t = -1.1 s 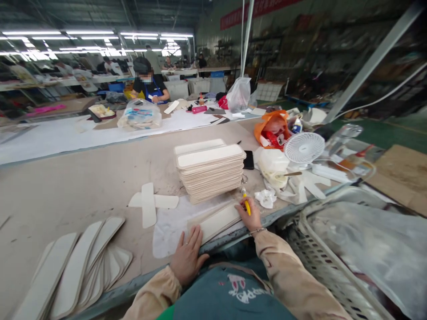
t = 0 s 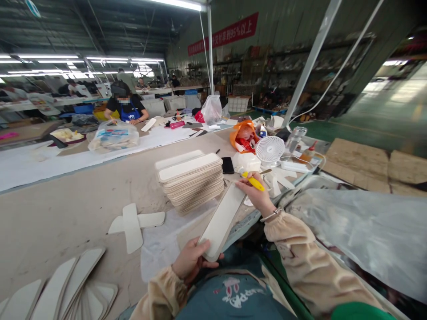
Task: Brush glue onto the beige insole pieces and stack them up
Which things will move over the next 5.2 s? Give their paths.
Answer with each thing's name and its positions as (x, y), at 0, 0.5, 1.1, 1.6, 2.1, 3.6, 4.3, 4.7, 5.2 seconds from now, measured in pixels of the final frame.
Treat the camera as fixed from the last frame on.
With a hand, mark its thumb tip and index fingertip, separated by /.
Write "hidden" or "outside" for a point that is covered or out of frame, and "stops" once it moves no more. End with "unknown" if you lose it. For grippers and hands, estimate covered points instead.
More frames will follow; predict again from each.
yellow-handled glue brush: (254, 182) (256, 183) (257, 183) (254, 183) (256, 181) (224, 143) (204, 162) (213, 167) (243, 208)
white-faced beige insole: (223, 220) (225, 223) (224, 218) (224, 222) (227, 221) (185, 159) (180, 163) (185, 167) (185, 167)
left hand: (213, 240)/(217, 240) (216, 242)/(217, 243) (203, 232)/(217, 235) (215, 244)/(217, 242) (216, 245)/(217, 243) (159, 164)/(157, 161) (172, 174)/(171, 166) (176, 178)/(176, 168) (182, 244)/(176, 227)
right hand: (238, 183)/(249, 178) (241, 184)/(251, 180) (241, 187)/(250, 181) (240, 187)/(250, 181) (242, 184)/(251, 180) (213, 146)/(221, 143) (197, 165)/(198, 160) (206, 169)/(207, 166) (238, 207)/(233, 204)

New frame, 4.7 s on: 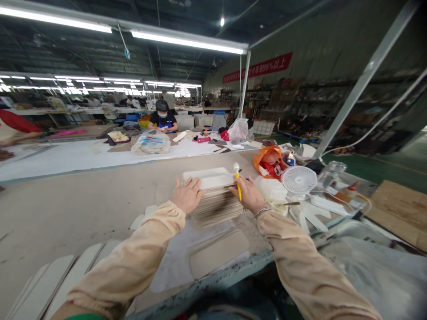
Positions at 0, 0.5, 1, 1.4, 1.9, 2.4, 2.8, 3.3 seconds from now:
yellow-handled glue brush: (239, 187) (267, 238) (218, 253) (238, 241) (242, 253) (223, 257) (250, 248) (258, 241)
left hand: (203, 190)/(203, 181) (196, 260)/(192, 239) (202, 278)/(197, 250) (201, 277)/(197, 250) (201, 276)/(197, 249) (202, 278)/(196, 248) (201, 277)/(197, 249) (201, 275)/(198, 250)
right hand: (232, 187)/(233, 184) (261, 236)/(255, 231) (213, 248)/(210, 255) (232, 237)/(232, 243) (238, 250)/(239, 250) (214, 254)/(212, 262) (242, 243)/(241, 249) (252, 238)/(250, 241)

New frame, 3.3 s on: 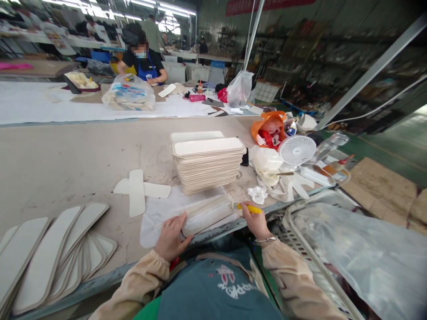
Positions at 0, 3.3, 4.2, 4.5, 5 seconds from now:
yellow-handled glue brush: (248, 208) (265, 222) (255, 225) (253, 220) (239, 201)
white insole strip: (137, 192) (129, 189) (217, 246) (217, 241) (210, 216)
left hand: (190, 234)/(187, 214) (140, 205)/(140, 206) (193, 255)/(191, 255) (191, 248)/(191, 251) (184, 221)/(183, 216)
right hand: (243, 205)/(240, 207) (257, 216)/(256, 217) (242, 223)/(250, 220) (241, 217)/(249, 215) (231, 199)/(236, 198)

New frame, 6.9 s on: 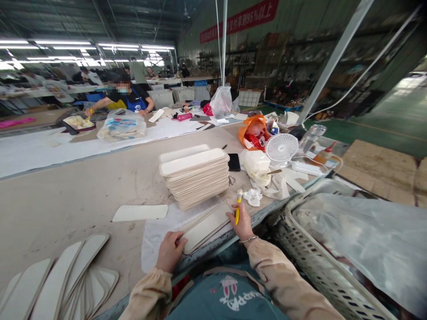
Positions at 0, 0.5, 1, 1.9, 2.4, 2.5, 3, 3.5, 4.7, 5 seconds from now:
yellow-handled glue brush: (238, 211) (248, 204) (257, 196) (260, 194) (260, 193) (260, 193) (259, 195) (261, 178) (244, 207) (208, 228)
beige insole base piece: (207, 230) (212, 219) (224, 230) (229, 226) (229, 228) (227, 228) (230, 233) (223, 214) (194, 161) (194, 161)
white insole strip: (206, 228) (213, 217) (223, 229) (229, 225) (228, 227) (227, 227) (230, 231) (223, 213) (194, 160) (194, 160)
left hand: (184, 239)/(184, 235) (198, 229)/(198, 220) (214, 239)/(213, 241) (222, 253)/(223, 246) (221, 254)/(223, 250) (220, 254)/(222, 251) (222, 259)/(225, 257) (204, 233)/(203, 236) (186, 251)/(189, 247) (184, 257)/(188, 253)
right hand: (229, 213)/(234, 208) (232, 210)/(244, 202) (241, 195)/(252, 194) (246, 194)/(256, 191) unknown

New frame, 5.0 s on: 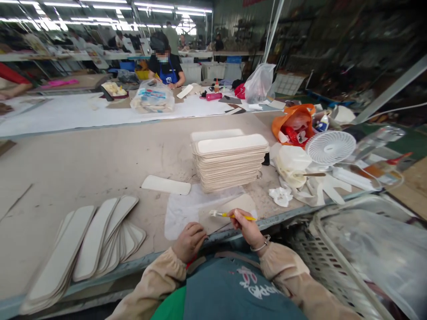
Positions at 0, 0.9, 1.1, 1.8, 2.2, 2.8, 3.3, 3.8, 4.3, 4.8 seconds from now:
yellow-handled glue brush: (234, 216) (263, 200) (246, 210) (254, 207) (216, 238) (249, 208) (255, 211) (235, 219) (227, 223) (231, 214)
right hand: (234, 211)/(229, 218) (257, 199)/(254, 202) (240, 210)/(237, 212) (250, 206)/(247, 206) (214, 237)/(213, 237) (246, 207)/(243, 208) (250, 211)/(247, 211) (229, 221)/(225, 223) (225, 223)/(221, 225) (225, 213)/(222, 215)

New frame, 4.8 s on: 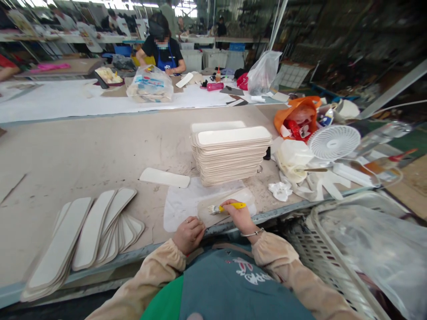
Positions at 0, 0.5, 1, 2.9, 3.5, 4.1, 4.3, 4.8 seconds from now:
yellow-handled glue brush: (230, 207) (251, 203) (241, 221) (272, 219) (270, 213) (269, 209) (263, 197) (258, 193)
white insole strip: (165, 178) (165, 178) (165, 178) (165, 196) (229, 227) (230, 214) (228, 207) (226, 206)
left hand: (204, 228)/(208, 229) (205, 227)/(208, 229) (204, 228)/(208, 230) (157, 198)/(162, 199) (197, 229)/(193, 231) (206, 228)/(201, 231) (206, 223)/(203, 226) (200, 217)/(199, 222)
right hand: (224, 206)/(221, 208) (246, 201)/(242, 202) (241, 217)/(238, 216) (264, 216)/(262, 210) unknown

